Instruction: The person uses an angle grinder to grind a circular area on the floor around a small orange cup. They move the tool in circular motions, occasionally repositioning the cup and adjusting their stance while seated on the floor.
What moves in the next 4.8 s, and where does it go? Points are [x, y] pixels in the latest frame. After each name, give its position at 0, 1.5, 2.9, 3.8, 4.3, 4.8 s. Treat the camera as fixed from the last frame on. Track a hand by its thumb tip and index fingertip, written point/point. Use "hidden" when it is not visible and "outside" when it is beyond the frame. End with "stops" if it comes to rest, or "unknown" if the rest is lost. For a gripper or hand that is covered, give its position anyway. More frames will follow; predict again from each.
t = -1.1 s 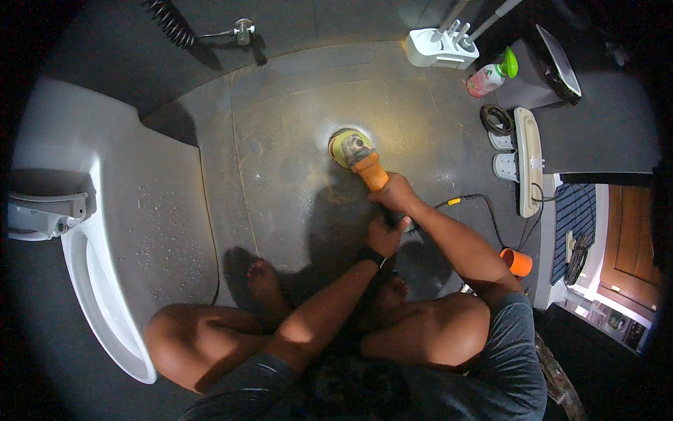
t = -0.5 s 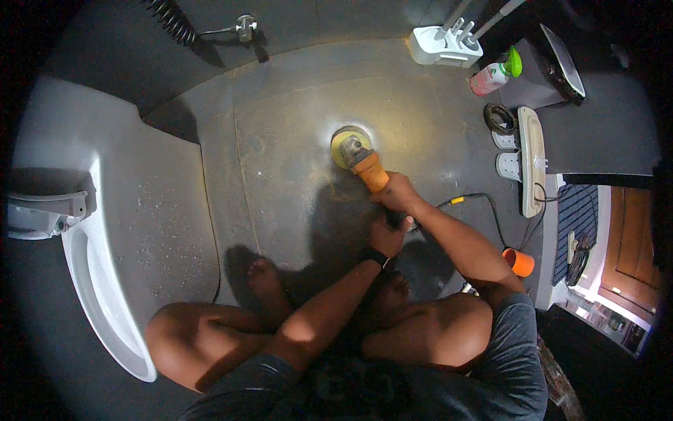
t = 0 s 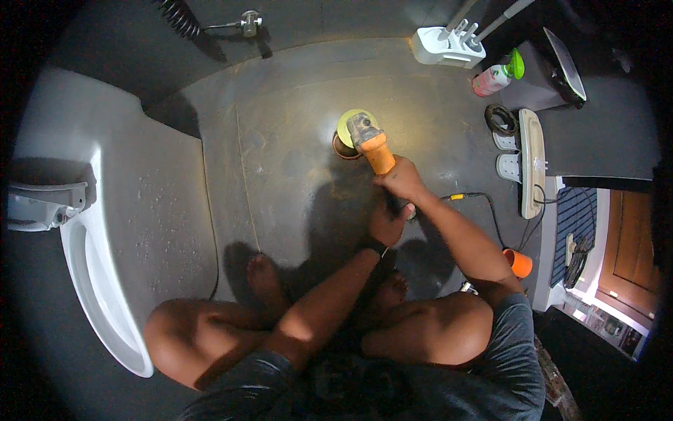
orange angle grinder: [377, 154] [369, 165] [375, 164] [367, 174] [421, 130] [418, 145]
left hand: [412, 207]/[396, 193] [410, 209]/[397, 200] [411, 209]/[397, 200] [410, 221]/[395, 207] [424, 210]/[404, 175] [418, 222]/[404, 189]
right hand: [375, 181]/[383, 168] [370, 190]/[377, 178] [372, 187]/[380, 178] [369, 198]/[374, 181] [405, 153]/[413, 145] [405, 166]/[414, 163]

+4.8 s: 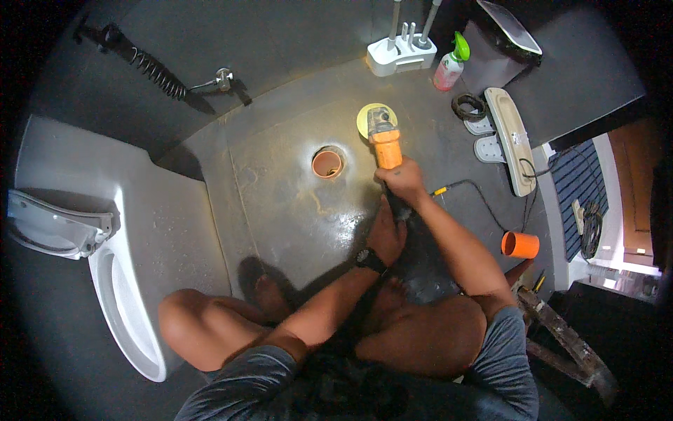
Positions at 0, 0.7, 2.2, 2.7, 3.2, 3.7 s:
orange angle grinder: [387, 151] [352, 169] [559, 191] [629, 211] hidden hidden
left hand: [403, 222]/[382, 193] [374, 169]/[375, 174] [353, 177]/[355, 172] [371, 94]/[367, 86] [174, 302]/[184, 256] [252, 104]/[286, 31]
right hand: [378, 172]/[389, 169] [369, 192]/[378, 178] [534, 196]/[543, 200] [623, 180]/[617, 180] unknown

